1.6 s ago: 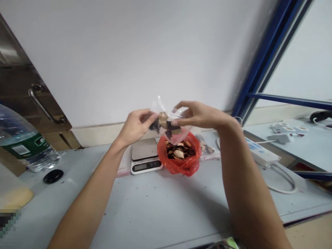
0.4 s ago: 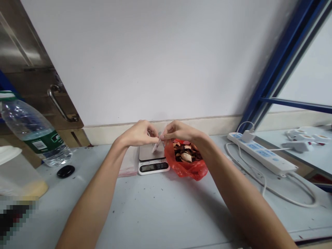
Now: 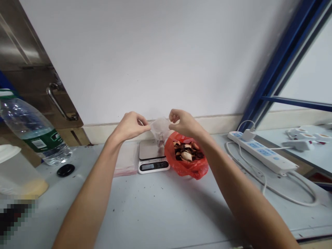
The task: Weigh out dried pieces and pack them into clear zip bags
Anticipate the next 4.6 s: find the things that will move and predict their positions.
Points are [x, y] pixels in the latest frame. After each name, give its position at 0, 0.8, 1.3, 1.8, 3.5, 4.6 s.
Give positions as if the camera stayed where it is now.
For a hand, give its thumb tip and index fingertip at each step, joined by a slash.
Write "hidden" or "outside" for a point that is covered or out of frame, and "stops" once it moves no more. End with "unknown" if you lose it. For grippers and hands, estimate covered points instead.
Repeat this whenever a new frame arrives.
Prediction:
clear zip bag: [160, 133] [178, 125] [186, 126] [184, 117] [109, 167] [138, 161]
left hand: [149, 128]/[150, 131] [163, 117]/[155, 109] [178, 118]/[179, 118] [177, 109]/[176, 109] [132, 161]/[135, 144] [180, 137]/[180, 136]
right hand: [170, 128]/[168, 127] [188, 138]/[182, 131] [189, 131]/[185, 127] [187, 131]/[187, 128] [135, 168]/[130, 164] [205, 143]/[203, 134]

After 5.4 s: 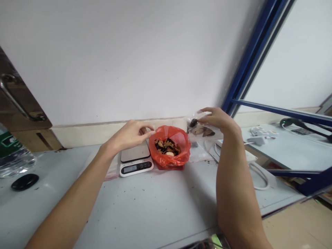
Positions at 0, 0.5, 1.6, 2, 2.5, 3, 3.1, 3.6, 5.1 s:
clear zip bag: [203, 133] [203, 138] [145, 124] [143, 133] [143, 139] [147, 138] [146, 137] [159, 118] [164, 110]
left hand: [155, 132]/[156, 134] [158, 132]/[157, 133] [130, 116]/[127, 106] [140, 116]/[135, 100] [145, 131]/[145, 136] [142, 124]/[143, 128] [145, 120]/[146, 125] [145, 117]/[143, 115] [162, 134]/[161, 127]
right hand: [198, 122]/[195, 115] [199, 126]/[200, 126] [159, 127]/[162, 127] [148, 132]/[155, 130] [142, 133]/[151, 132] [151, 131]/[145, 129] [149, 135]/[143, 127] [167, 131]/[157, 106] [172, 125]/[174, 120]

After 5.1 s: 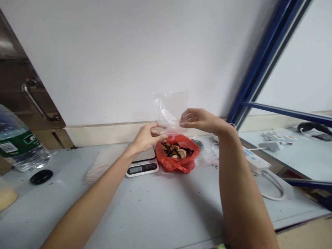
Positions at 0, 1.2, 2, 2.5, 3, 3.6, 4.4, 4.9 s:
clear zip bag: [171, 113] [76, 134] [96, 170] [110, 167] stops
clear zip bag: [207, 149] [207, 149] [207, 149] [207, 149] [208, 148] [195, 122] [152, 133] [149, 141]
left hand: [168, 136]/[167, 129] [92, 133]/[96, 131] [116, 164]/[124, 154] [143, 145]/[146, 140] [188, 171]/[189, 161] [171, 132]/[168, 126] [148, 124]/[144, 120] [149, 135]/[149, 141]
right hand: [179, 127]/[180, 122] [110, 131]/[108, 135] [100, 202]/[101, 186] [182, 127]/[181, 124] [206, 146]/[207, 145] [196, 117]/[195, 117] [159, 136]/[163, 138] [152, 140]/[158, 141]

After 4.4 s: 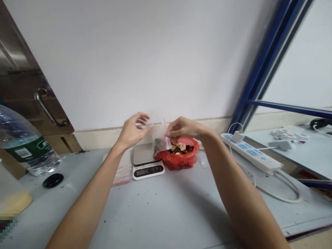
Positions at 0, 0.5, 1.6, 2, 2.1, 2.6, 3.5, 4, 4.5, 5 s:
clear zip bag: [159, 136] [156, 143] [166, 120] [172, 128] [175, 129] [175, 124] [111, 128] [105, 171] [111, 174] [123, 171]
left hand: [154, 126]/[149, 123] [155, 137]/[155, 143] [149, 118]/[148, 114] [161, 123]/[157, 122] [164, 123]/[162, 122] [165, 114]/[164, 115] [107, 132]/[105, 135] [112, 154]/[117, 151] [121, 168]/[129, 156] [162, 144]/[166, 143]
right hand: [165, 138]/[169, 139] [158, 142]/[164, 143] [167, 132]/[166, 106] [190, 141]/[196, 143] [189, 139]/[190, 137] [180, 140]/[175, 131] [138, 126]/[134, 125] [110, 187]/[112, 184] unknown

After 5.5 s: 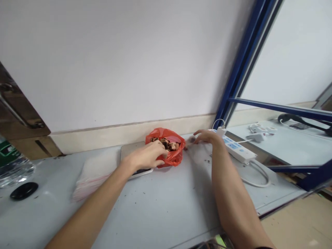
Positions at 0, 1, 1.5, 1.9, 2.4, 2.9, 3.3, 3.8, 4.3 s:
clear zip bag: [187, 147] [150, 127] [143, 144] [139, 145] [140, 139] [151, 123] [155, 127] [160, 122] [133, 121]
left hand: [165, 164]/[162, 166] [138, 118]/[136, 123] [145, 133]/[141, 136] [142, 143]/[140, 150] [136, 133]/[137, 138] [136, 120]/[135, 117] [144, 121]/[141, 120] [149, 114]/[150, 113] [120, 122]/[118, 124]

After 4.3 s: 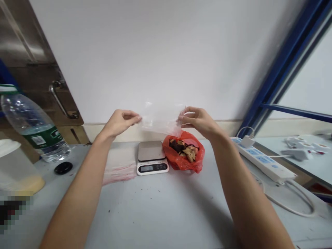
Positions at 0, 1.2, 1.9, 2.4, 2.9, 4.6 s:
clear zip bag: [161, 118] [108, 167] [121, 165] stops
left hand: [143, 118]/[141, 121] [125, 163]/[129, 153] [142, 145]/[147, 140] [171, 156]/[175, 157] [183, 155]/[172, 157] [145, 167]/[146, 140]
right hand: [176, 119]/[180, 119] [121, 181]/[117, 180] [161, 138]/[154, 136] [198, 144]/[198, 129] [202, 139]/[200, 140] [183, 152]/[176, 145]

